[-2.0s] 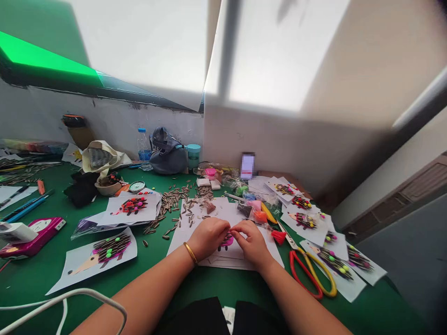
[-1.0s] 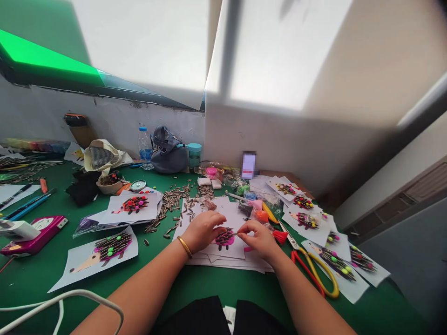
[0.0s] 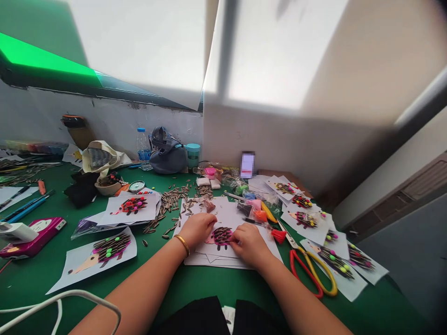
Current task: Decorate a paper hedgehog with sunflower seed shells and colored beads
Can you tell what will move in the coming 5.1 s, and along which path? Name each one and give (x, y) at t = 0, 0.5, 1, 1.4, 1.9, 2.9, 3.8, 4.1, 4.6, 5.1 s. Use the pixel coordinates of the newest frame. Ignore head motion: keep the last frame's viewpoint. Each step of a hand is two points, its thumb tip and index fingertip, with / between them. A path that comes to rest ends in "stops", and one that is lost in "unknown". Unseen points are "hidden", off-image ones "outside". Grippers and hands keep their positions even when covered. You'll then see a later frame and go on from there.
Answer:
striped sunflower seed shell: hidden hidden hidden hidden (216, 211) (230, 220) (233, 218) stops
left hand: (213, 223)/(216, 224) (213, 226)/(217, 227) (218, 232)/(222, 228) (207, 216)/(208, 216) (215, 214)/(216, 215) (229, 227)/(230, 225) (234, 221)/(233, 225) (235, 223)/(234, 229) (235, 222)/(234, 229) (231, 222)/(233, 222)
right hand: (233, 241)/(232, 244) (244, 231)/(237, 227) (255, 247)/(243, 232) (251, 230)/(242, 225) (249, 233)/(240, 229) (238, 227)/(231, 220) (236, 220)/(234, 220) (236, 224)/(238, 223) stops

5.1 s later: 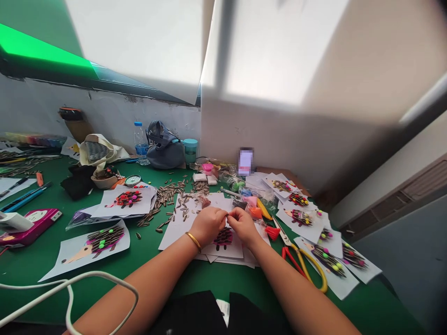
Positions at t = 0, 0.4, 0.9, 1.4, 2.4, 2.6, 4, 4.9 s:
striped sunflower seed shell: (228, 214) (228, 213) (233, 211) (228, 214) (231, 212) (233, 213) (226, 219) (233, 229)
left hand: (224, 218)/(227, 218) (223, 215)/(228, 215) (219, 213)/(223, 210) (224, 219)/(228, 218) (219, 209)/(219, 210) (211, 214)/(212, 213) (225, 217)/(224, 222) (215, 222)/(217, 225)
right hand: (228, 217)/(230, 219) (230, 216)/(230, 217) (236, 214)/(230, 208) (230, 217)/(230, 218) (234, 214)/(232, 214) (236, 215)/(233, 216) (229, 219)/(228, 221) (238, 229)/(236, 232)

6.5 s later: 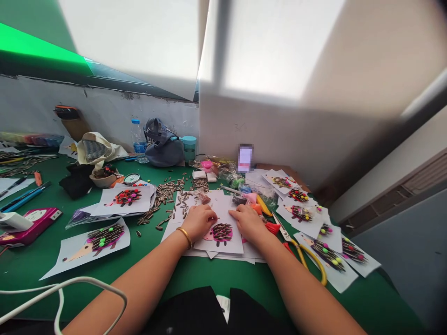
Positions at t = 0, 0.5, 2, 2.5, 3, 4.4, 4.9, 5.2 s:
left hand: (215, 219)/(217, 221) (214, 218)/(215, 220) (212, 218)/(214, 220) (212, 217)/(214, 220) (212, 218)/(214, 220) (212, 217)/(214, 220) (208, 211)/(208, 211) (211, 214)/(210, 215)
right hand: (240, 219)/(229, 213) (236, 216)/(236, 218) (237, 229)/(233, 229) (236, 229)/(232, 229) (234, 230)/(232, 230) (234, 228)/(231, 229) (238, 222)/(235, 223) (236, 221)/(233, 223)

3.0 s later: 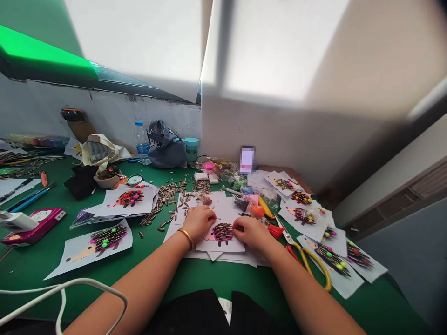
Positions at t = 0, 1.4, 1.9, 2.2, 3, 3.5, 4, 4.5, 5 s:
striped sunflower seed shell: hidden hidden (213, 216) (212, 215) (215, 208) (229, 218) (230, 219) (230, 221) (234, 231)
left hand: (214, 219)/(216, 221) (214, 219)/(216, 221) (210, 212)/(210, 213) (213, 215)/(212, 216) (214, 210)/(217, 208) (230, 219)/(227, 219) (228, 221)/(228, 219) (230, 222)/(230, 217) (214, 214)/(216, 212)
right hand: (237, 232)/(234, 232) (236, 230)/(233, 231) (240, 224)/(237, 225) (238, 223)/(235, 225) (237, 220)/(233, 221) (232, 221)/(229, 222) (234, 222)/(233, 222) (235, 220)/(234, 224) (237, 230)/(240, 233)

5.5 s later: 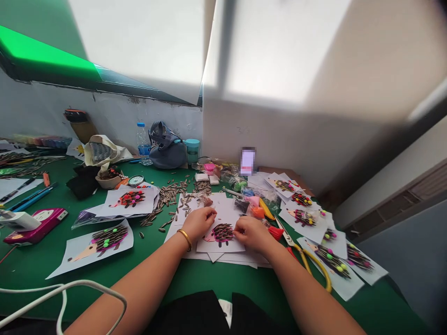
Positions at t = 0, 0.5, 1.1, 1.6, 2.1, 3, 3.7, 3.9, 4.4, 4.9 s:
striped sunflower seed shell: hidden hidden hidden hidden hidden (211, 203) (227, 213) stops
left hand: (214, 216)/(217, 215) (214, 216)/(217, 216) (215, 216)/(217, 216) (201, 206)/(202, 208) (202, 212)/(201, 214) (208, 206)/(211, 206) (226, 213)/(228, 213) (228, 213)/(228, 214) (227, 214)/(227, 217) (226, 216)/(228, 219)
right hand: (236, 232)/(238, 235) (235, 233)/(236, 236) (234, 234)/(236, 235) (240, 220)/(239, 223) (240, 220)/(239, 223) (237, 219)/(234, 219) (231, 214)/(226, 215) (231, 214)/(227, 215) (231, 217)/(227, 217) (233, 219)/(229, 220)

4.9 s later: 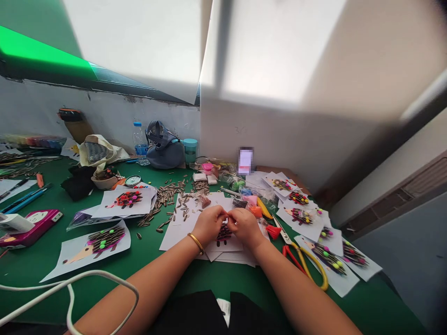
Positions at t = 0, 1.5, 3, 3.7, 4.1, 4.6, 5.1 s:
striped sunflower seed shell: (227, 215) (227, 214) (227, 214) (228, 217) (237, 223) (233, 226) (232, 227)
left hand: (224, 215)/(226, 218) (227, 213)/(224, 219) (226, 215)/(224, 220) (225, 216)/(226, 220) (209, 216)/(209, 216) (209, 223)/(208, 219) (210, 223)/(208, 219)
right hand: (231, 218)/(227, 219) (230, 215)/(226, 218) (231, 216)/(228, 218) (231, 216)/(230, 217) (242, 223)/(240, 224) (239, 225)/(237, 226) (236, 226)/(234, 227)

